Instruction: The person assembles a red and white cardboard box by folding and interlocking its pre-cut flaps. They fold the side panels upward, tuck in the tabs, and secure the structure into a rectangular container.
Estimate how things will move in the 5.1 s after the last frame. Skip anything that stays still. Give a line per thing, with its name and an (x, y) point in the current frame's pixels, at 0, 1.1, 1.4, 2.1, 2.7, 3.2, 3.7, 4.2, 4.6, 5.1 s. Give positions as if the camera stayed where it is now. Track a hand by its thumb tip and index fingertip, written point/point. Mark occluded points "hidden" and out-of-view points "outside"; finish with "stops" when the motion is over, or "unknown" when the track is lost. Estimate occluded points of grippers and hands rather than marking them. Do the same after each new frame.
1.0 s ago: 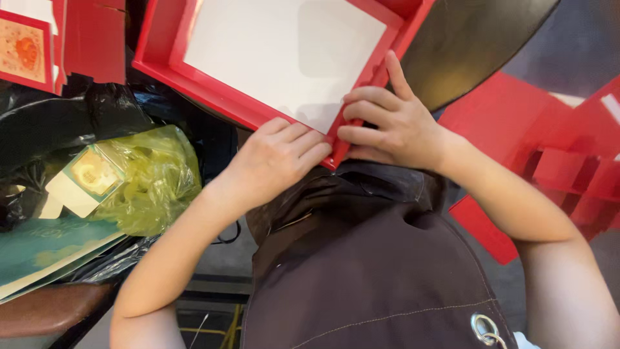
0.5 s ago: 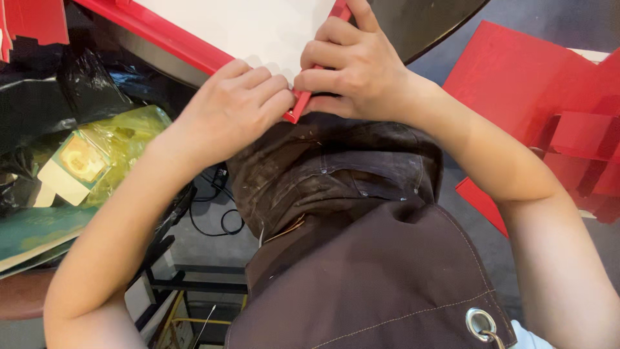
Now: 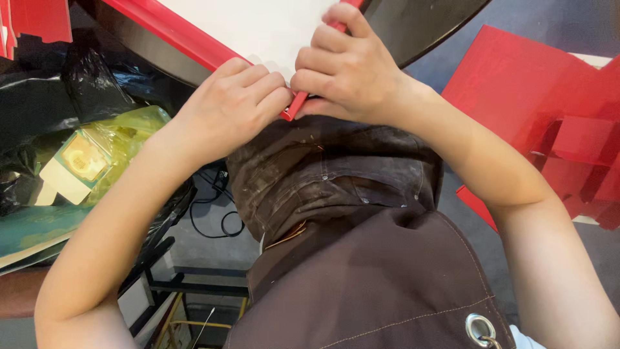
red box with white bottom: (257, 24) (260, 9) (255, 8) (265, 1) (260, 3) (263, 7) (256, 7) (292, 24) (290, 9) outside
left hand: (275, 111)/(275, 103) (288, 126)/(286, 112) (286, 124)/(286, 111) (287, 119)/(283, 112) (280, 123)/(281, 116) (300, 139)/(287, 110) (331, 134)/(308, 106) (226, 97)/(192, 87) (217, 100)/(146, 70) (323, 95)/(290, 54)
right hand: (303, 113)/(309, 85) (336, 90)/(330, 79) (336, 96)/(326, 84) (345, 130)/(329, 93) (348, 109)/(326, 104) (351, 119)/(331, 111) (349, 148)/(357, 107) (384, 139)/(407, 89) (401, 125)/(419, 87) (374, 133)/(407, 95)

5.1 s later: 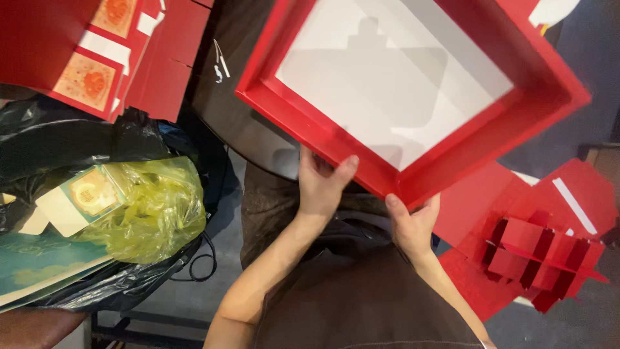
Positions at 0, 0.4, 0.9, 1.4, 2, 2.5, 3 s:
red box with white bottom: (392, 82) (375, 81) (268, 160) (340, 131) outside outside outside
left hand: (360, 162)/(335, 131) (334, 166)/(318, 144) (119, 223)/(118, 154) (248, 143)/(242, 117) (292, 27)/(322, 26) outside outside
right hand: (391, 196)/(414, 172) (374, 207)/(387, 188) (378, 192)/(369, 128) (447, 155)/(454, 96) outside outside outside

